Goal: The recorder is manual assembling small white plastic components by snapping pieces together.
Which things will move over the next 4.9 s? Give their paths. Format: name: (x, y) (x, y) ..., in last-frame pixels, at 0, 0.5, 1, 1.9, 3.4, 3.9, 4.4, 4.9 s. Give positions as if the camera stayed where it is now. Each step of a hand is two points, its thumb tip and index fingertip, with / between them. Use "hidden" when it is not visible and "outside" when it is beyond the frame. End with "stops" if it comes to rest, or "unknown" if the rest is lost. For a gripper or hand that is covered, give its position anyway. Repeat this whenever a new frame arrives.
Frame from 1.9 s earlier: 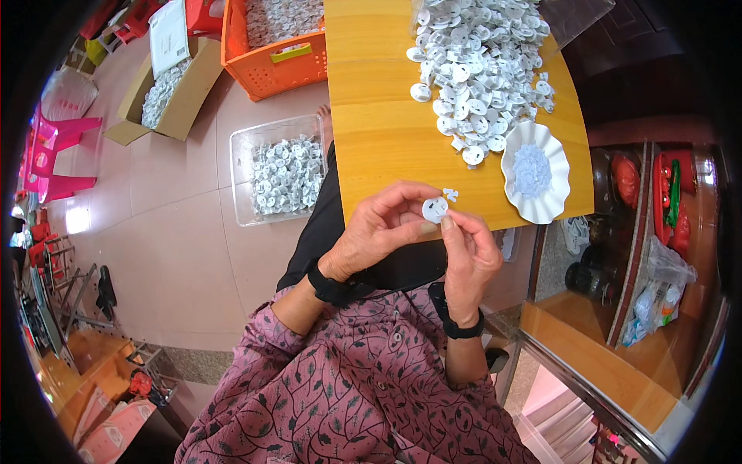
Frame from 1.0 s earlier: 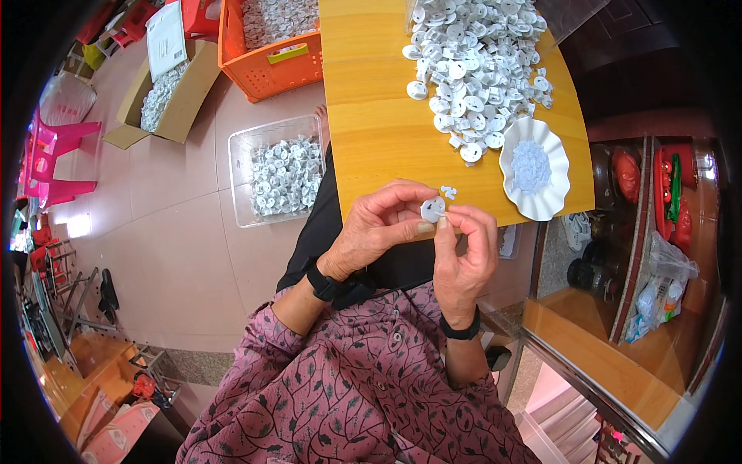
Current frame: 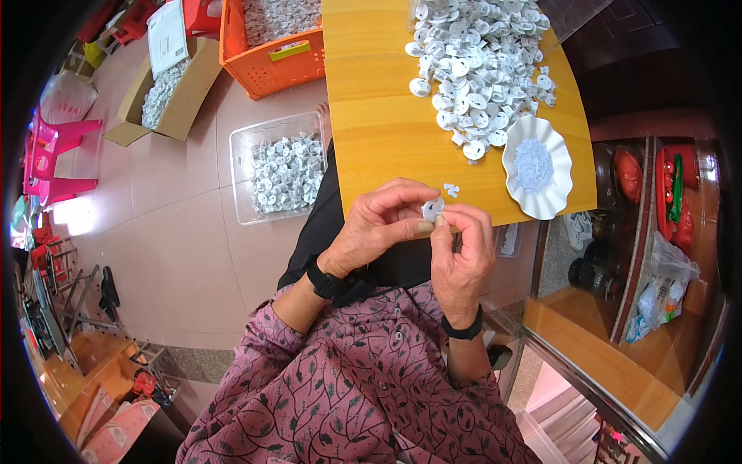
white round plastic disc: (459, 137) (459, 137) (459, 137) (459, 137) (462, 181) (433, 189) (431, 202) (425, 205)
tiny white plastic pin: hidden hidden hidden (435, 201) hidden hidden hidden (441, 218)
left hand: (425, 226)/(435, 196) (421, 222)/(431, 195) (420, 223)/(429, 195) (268, 153)/(253, 148) (452, 175)/(450, 166) (429, 187)/(418, 192) (417, 195)/(426, 186) (413, 211)/(426, 188)
right hand: (442, 221)/(449, 216) (438, 223)/(444, 216) (437, 219)/(442, 214) (447, 217)/(447, 208) (447, 226)/(454, 222) (466, 224)/(483, 225) (474, 229)/(478, 219) (449, 222)/(447, 209)

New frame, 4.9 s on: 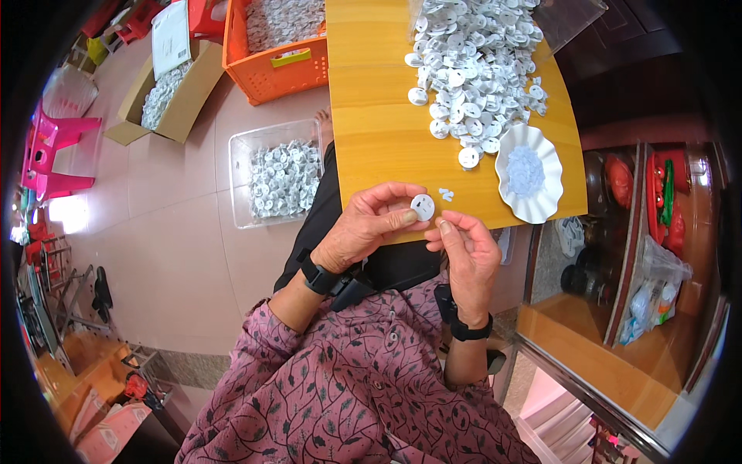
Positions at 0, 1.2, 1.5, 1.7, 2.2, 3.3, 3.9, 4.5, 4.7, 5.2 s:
white round plastic disc: (422, 208) (425, 211) (425, 211) (425, 212) (425, 212) (417, 209) (415, 212) (412, 209) (414, 209) (337, 168)
left hand: (411, 213)/(422, 192) (416, 219)/(426, 196) (416, 219)/(425, 197) (416, 220)/(425, 198) (415, 220)/(425, 197) (408, 214)/(418, 195) (409, 221)/(419, 202) (403, 212)/(413, 195) (407, 215)/(415, 197) (330, 170)/(333, 154)
right hand: (445, 224)/(443, 213) (440, 217)/(442, 213) (438, 218)/(440, 214) (439, 218)/(440, 214) (439, 220)/(440, 216) (426, 223)/(429, 215) (426, 220)/(430, 219) (425, 220)/(428, 217) (425, 221)/(428, 217) (473, 213)/(478, 204)

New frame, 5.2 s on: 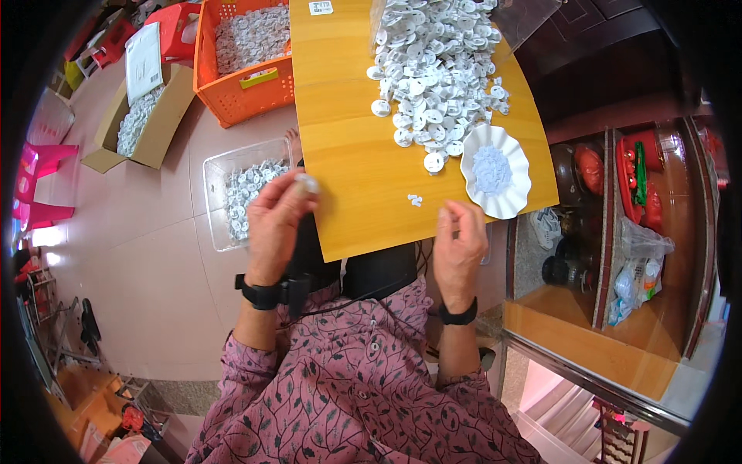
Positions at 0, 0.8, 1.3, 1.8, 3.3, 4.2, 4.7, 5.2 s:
white round plastic disc: (434, 162) (434, 162) (438, 166) (433, 169) (407, 191) (396, 211) stops
tiny white plastic pin: hidden (414, 211) (415, 218) (414, 217) (435, 235) hidden hidden hidden
left hand: (300, 187)/(302, 172) (348, 189)/(349, 176) (425, 174)/(438, 161) (430, 178)/(431, 168) (413, 192)/(407, 190) (393, 217)/(400, 193) (394, 225)/(399, 205) (395, 229)/(394, 206)
right hand: (441, 215)/(446, 206) (424, 225)/(424, 214) (424, 226)/(426, 222) (422, 238)/(420, 224) (437, 236)/(439, 231) (420, 221)/(420, 214) (416, 223)/(414, 218) (412, 223)/(415, 218)

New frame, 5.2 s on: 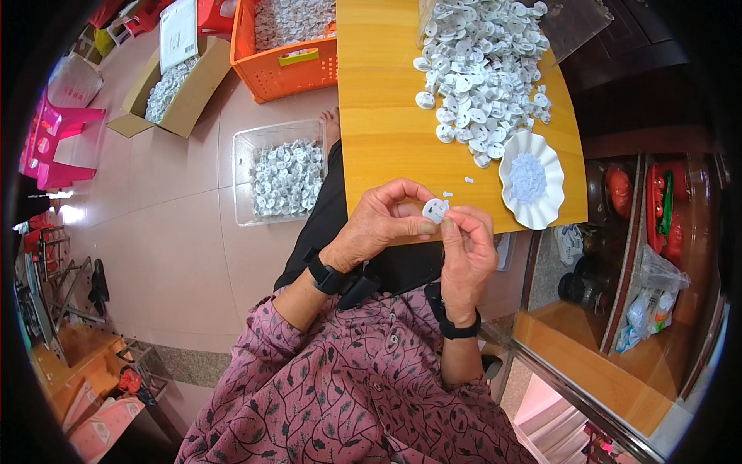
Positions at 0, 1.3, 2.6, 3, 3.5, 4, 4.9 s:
white round plastic disc: (435, 211) (433, 212) (426, 211) (424, 211) (419, 210) (409, 210) (404, 209)
left hand: (429, 224)/(430, 201) (428, 229)/(428, 200) (423, 228)/(425, 203) (421, 226)/(425, 201) (415, 221)/(420, 198) (404, 225)/(411, 199) (401, 220)/(406, 200)
right hand: (446, 220)/(450, 216) (442, 221)/(447, 217) (434, 218)/(442, 219) (433, 219)/(441, 218) (427, 219)/(435, 218) (417, 217)/(426, 214) (414, 219)/(420, 216)

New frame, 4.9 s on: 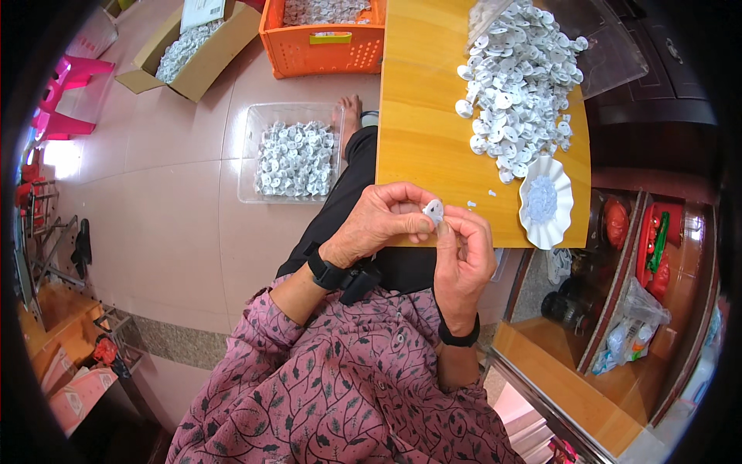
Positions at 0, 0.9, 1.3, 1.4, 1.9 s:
white round plastic disc: (434, 212) (416, 199) hidden hidden hidden
tiny white plastic pin: (469, 212) (469, 212) (469, 212) (469, 212) (457, 224)
left hand: (430, 223)/(434, 204) (407, 202)/(414, 188) (294, 144)/(291, 142) (294, 144)/(291, 143) (420, 212)/(420, 201)
right hand: (443, 224)/(450, 222) (451, 234)/(446, 229) (472, 233)/(475, 223) (471, 228)/(475, 217) (444, 245)/(459, 226)

